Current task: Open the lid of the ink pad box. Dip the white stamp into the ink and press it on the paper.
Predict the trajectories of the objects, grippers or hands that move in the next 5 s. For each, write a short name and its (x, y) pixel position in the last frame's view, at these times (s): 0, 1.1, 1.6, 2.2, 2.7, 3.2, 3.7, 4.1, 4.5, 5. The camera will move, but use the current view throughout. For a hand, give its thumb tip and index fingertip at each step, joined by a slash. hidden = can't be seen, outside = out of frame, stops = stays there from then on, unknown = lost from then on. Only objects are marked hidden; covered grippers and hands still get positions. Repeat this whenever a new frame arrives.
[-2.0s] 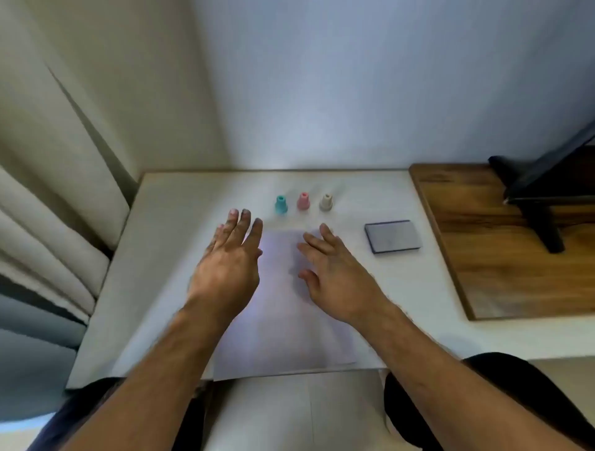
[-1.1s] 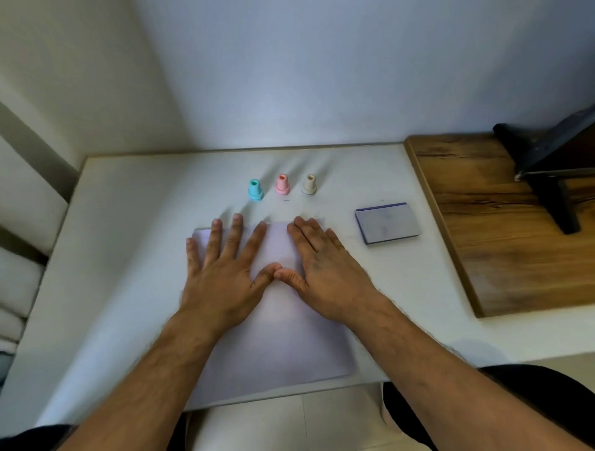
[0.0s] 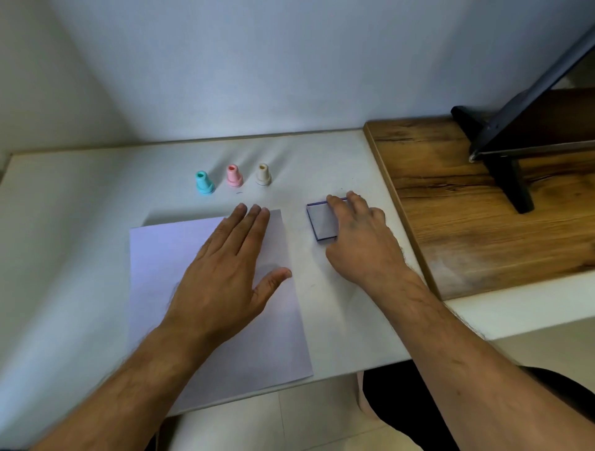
purple ink pad box with hinged lid: (327, 219) (338, 232) (330, 220) (327, 212) (330, 213) (328, 213) (326, 213) (306, 211) stops
white stamp: (263, 174) (263, 174) (263, 174) (263, 174) (263, 174) (263, 174) (263, 174) (263, 174) (263, 174) (250, 189)
left hand: (289, 265)/(261, 205) (333, 234)/(332, 213) (321, 191)/(317, 193) (313, 180)/(312, 174) (317, 194)/(330, 163) (314, 195)/(327, 168) (315, 191)/(324, 168) (285, 175)/(309, 155) (204, 224)/(224, 197) (195, 216)/(209, 189)
right hand: (330, 240)/(333, 192) (343, 247)/(355, 223) (343, 248)/(356, 221) (351, 237)/(358, 219) (352, 237)/(359, 206) (326, 240)/(349, 204) (330, 239)/(350, 210) (319, 219)/(339, 189) (286, 196)/(287, 169) (266, 167)/(259, 152)

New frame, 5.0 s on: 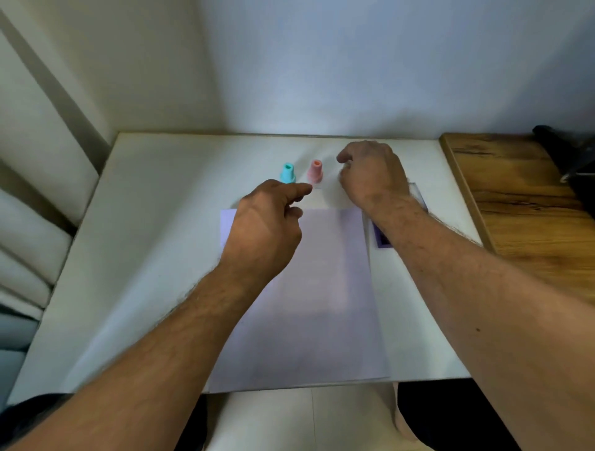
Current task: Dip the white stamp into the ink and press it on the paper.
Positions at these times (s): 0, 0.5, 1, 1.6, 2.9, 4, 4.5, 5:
white stamp: (337, 185) (327, 201) (318, 205) (310, 200) (309, 198) (389, 228) stops
round whitish stamp cap: hidden (315, 199) (309, 201) (283, 188) (231, 195) hidden hidden hidden
left hand: (292, 205)/(306, 181) (323, 212)/(320, 172) (310, 213)/(309, 187) (290, 201)/(286, 176) (238, 191)/(225, 182) (303, 201)/(299, 182) (298, 205)/(294, 185) (290, 207)/(290, 189)
right hand: (348, 168)/(341, 153) (332, 188)/(325, 207) (322, 198)/(315, 207) (315, 202)/(313, 191) (313, 203)/(310, 188) (393, 218)/(393, 209) (394, 224)/(392, 212) (397, 228)/(393, 219)

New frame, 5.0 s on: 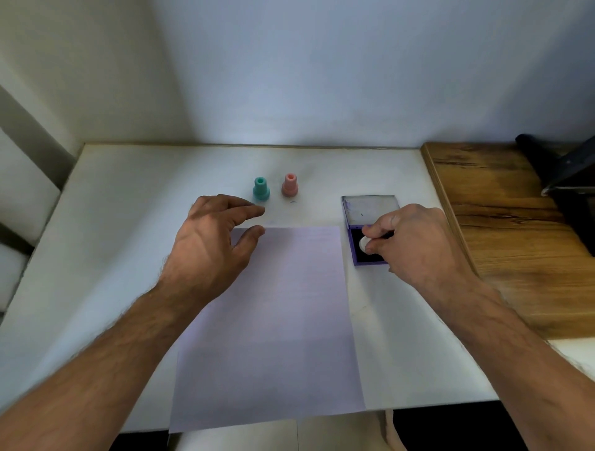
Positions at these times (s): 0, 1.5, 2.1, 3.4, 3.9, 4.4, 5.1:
white stamp: (366, 245) (212, 222) (200, 235) (196, 236) (228, 222) (251, 237) (262, 225)
left hand: (258, 224)/(258, 205) (204, 263)/(196, 222) (202, 259)/(196, 223) (203, 262)/(200, 225) (208, 264)/(194, 211) (184, 219)/(199, 192) (187, 220)/(204, 196)
right hand: (372, 244)/(368, 234) (211, 218)/(220, 202) (197, 229)/(200, 208) (188, 231)/(196, 223) (228, 223)/(234, 209) (251, 245)/(257, 227) (259, 233)/(266, 212)

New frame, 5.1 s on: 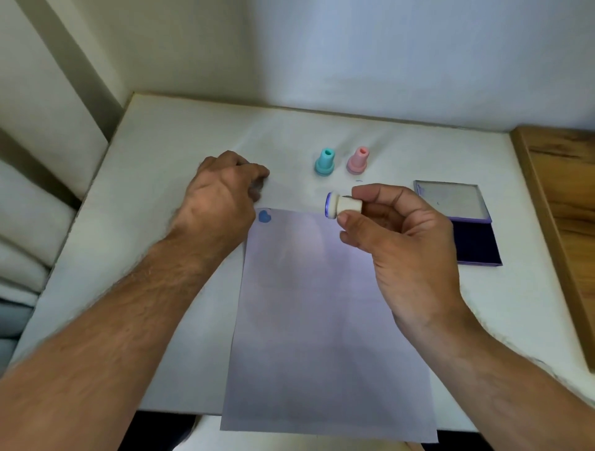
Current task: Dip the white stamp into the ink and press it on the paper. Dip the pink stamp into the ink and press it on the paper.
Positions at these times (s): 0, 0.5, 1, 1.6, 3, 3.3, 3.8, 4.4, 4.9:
white stamp: (342, 206) (333, 185) (332, 176) (341, 179) (339, 187) (338, 192) (395, 186) stops
pink stamp: (358, 160) (358, 160) (358, 160) (358, 160) (358, 160) (358, 160) (358, 160) (358, 160) (365, 145)
round whitish stamp cap: (258, 184) (281, 144) (309, 165) (322, 172) (327, 186) (327, 184) hidden hidden hidden
left hand: (241, 189)/(261, 165) (289, 141)/(287, 133) (301, 155)/(294, 165) (314, 176)/(328, 163) (321, 188)/(329, 172) (323, 195)/(333, 172) (295, 166)/(292, 141) (296, 171)/(296, 147) (301, 172)/(295, 133)
right hand: (338, 214)/(349, 191) (338, 186)/(340, 174) (336, 193)/(343, 167) (341, 189)/(350, 164) (345, 195)/(345, 178) (345, 197)/(334, 191) (400, 173)/(401, 159) (384, 167)/(401, 131) (358, 139)/(371, 126)

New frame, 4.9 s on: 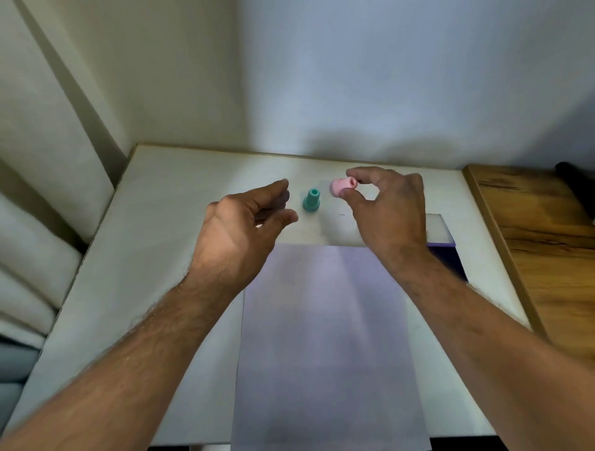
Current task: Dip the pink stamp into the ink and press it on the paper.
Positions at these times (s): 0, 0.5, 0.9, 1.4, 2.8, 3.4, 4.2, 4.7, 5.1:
pink stamp: (344, 186) (342, 233) (337, 230) (339, 229) (334, 219) (331, 234) (447, 256) (429, 268) (430, 269)
round pink stamp cap: (335, 188) (328, 230) (322, 228) (322, 228) (249, 225) stops
left hand: (293, 212)/(286, 180) (333, 251)/(336, 216) (327, 243)/(330, 213) (323, 241)/(327, 214) (256, 221)/(249, 213) (276, 207)/(261, 196) (347, 231)/(345, 233) (336, 227)/(336, 232) (320, 228)/(326, 232)
right hand: (338, 182)/(348, 171) (348, 221)/(341, 237) (342, 229)/(332, 232) (337, 232)/(336, 222) (334, 233)/(331, 216) (335, 246)/(324, 229) (437, 243)/(441, 235) (421, 259)/(428, 260) (425, 260)/(427, 253)

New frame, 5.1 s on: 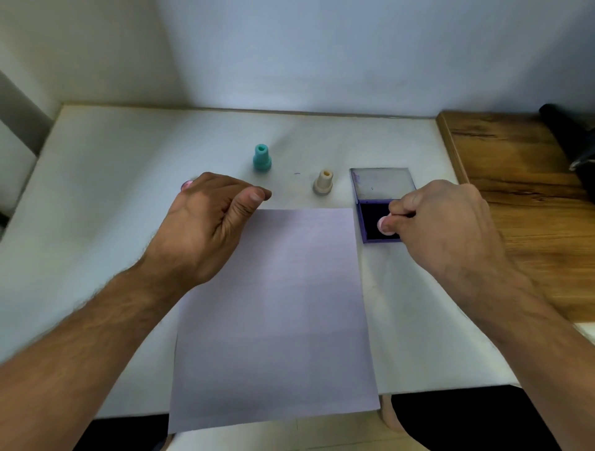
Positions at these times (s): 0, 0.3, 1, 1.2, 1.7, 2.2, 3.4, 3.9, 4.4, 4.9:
pink stamp: (386, 224) (386, 225) (387, 223) (387, 224) (387, 224) (373, 199) (219, 210) stops
left hand: (253, 183)/(269, 189) (244, 183)/(247, 199) (226, 203)/(242, 186) (228, 208)/(244, 191) (231, 213)/(245, 192) (194, 206)/(213, 184) (191, 229)/(193, 182) (197, 235)/(198, 193) (195, 236)/(201, 195) (192, 237)/(203, 198)
right hand: (384, 216)/(388, 209) (384, 218)/(393, 219) (384, 218)/(390, 204) (384, 216)/(390, 203) (384, 215)/(391, 201) (376, 189)/(382, 176) (215, 209)/(227, 190) (215, 207)/(223, 185) (214, 205)/(218, 198) (207, 208)/(214, 201)

